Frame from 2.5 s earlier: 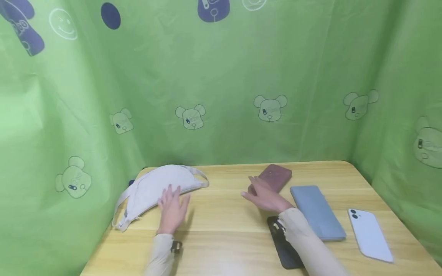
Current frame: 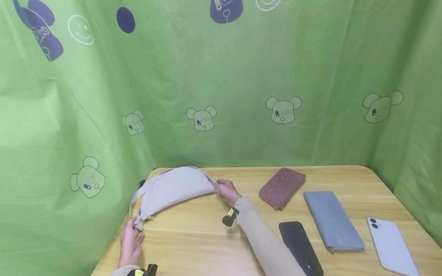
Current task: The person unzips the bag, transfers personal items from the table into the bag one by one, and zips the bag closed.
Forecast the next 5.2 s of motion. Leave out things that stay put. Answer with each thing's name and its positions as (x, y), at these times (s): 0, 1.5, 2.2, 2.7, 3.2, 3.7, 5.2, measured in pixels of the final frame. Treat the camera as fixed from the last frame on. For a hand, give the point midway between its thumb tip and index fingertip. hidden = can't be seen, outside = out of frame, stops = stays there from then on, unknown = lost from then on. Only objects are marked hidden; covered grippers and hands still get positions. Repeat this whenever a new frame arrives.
light gray zippered waist bag: (174, 189) (205, 186) (209, 184) (209, 184) (210, 182) (211, 181) (213, 181)
left hand: (149, 214) (179, 200) (188, 216) (188, 213) (191, 211) stops
right hand: (226, 182) (254, 181) (258, 179) (258, 173) (229, 182) (213, 201) (202, 209)

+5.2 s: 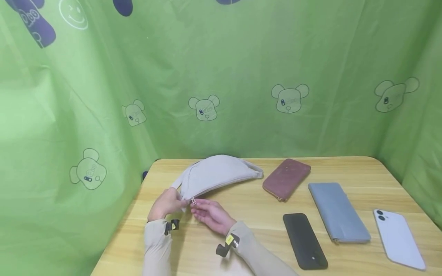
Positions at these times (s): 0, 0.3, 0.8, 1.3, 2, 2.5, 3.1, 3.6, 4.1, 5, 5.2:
right hand: (206, 202) (205, 202) (207, 201) (209, 200) (210, 200) (212, 200) (212, 200) (212, 200) (213, 200) (220, 195) (223, 194)

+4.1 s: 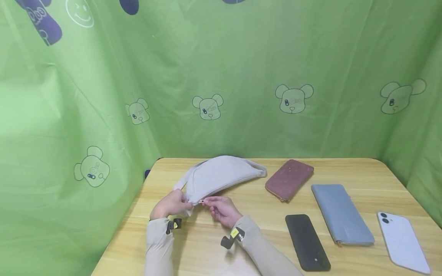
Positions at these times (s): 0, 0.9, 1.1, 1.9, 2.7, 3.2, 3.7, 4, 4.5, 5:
right hand: (215, 199) (222, 195) (225, 194) (228, 192) (234, 189) (236, 187) (237, 186) (239, 186) (243, 185) (245, 183)

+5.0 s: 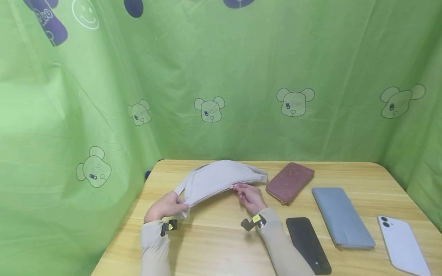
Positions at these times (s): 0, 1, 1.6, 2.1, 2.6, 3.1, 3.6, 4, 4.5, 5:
right hand: (246, 185) (247, 184) (248, 184) (251, 183) (256, 182) (258, 181) (261, 180) (261, 179) (264, 177) (267, 175)

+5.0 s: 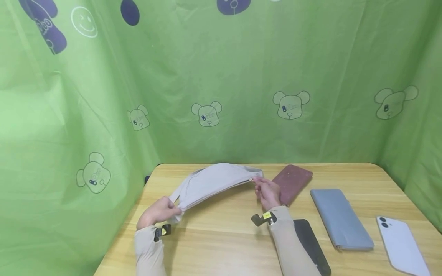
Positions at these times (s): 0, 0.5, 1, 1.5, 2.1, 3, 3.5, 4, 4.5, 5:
left hand: (190, 215) (190, 215) (191, 217) (198, 218) (206, 223) (215, 193) (221, 200) (219, 209) (215, 206) (218, 201)
right hand: (265, 177) (266, 177) (264, 177) (264, 176) (268, 171) (301, 168) (307, 176) (310, 179) (306, 183) (308, 184)

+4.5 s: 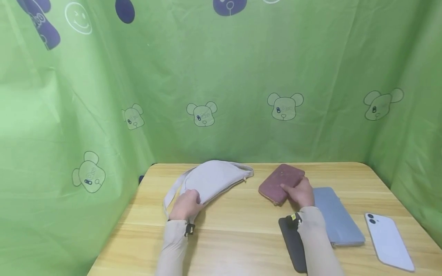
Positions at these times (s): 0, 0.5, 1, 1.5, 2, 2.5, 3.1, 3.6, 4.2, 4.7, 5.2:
maroon zip wallet: (281, 183) (278, 185) (274, 188) (271, 187) (264, 187) (254, 190) (245, 193) (237, 193) (231, 192) stops
left hand: (210, 205) (213, 200) (214, 197) (214, 195) (215, 191) (214, 190) (218, 193) (219, 195) (222, 197) (223, 198) (225, 201)
right hand: (299, 181) (301, 183) (292, 187) (293, 184) (284, 181) (272, 185) (263, 189) (257, 190) (250, 188) (251, 185) (250, 185)

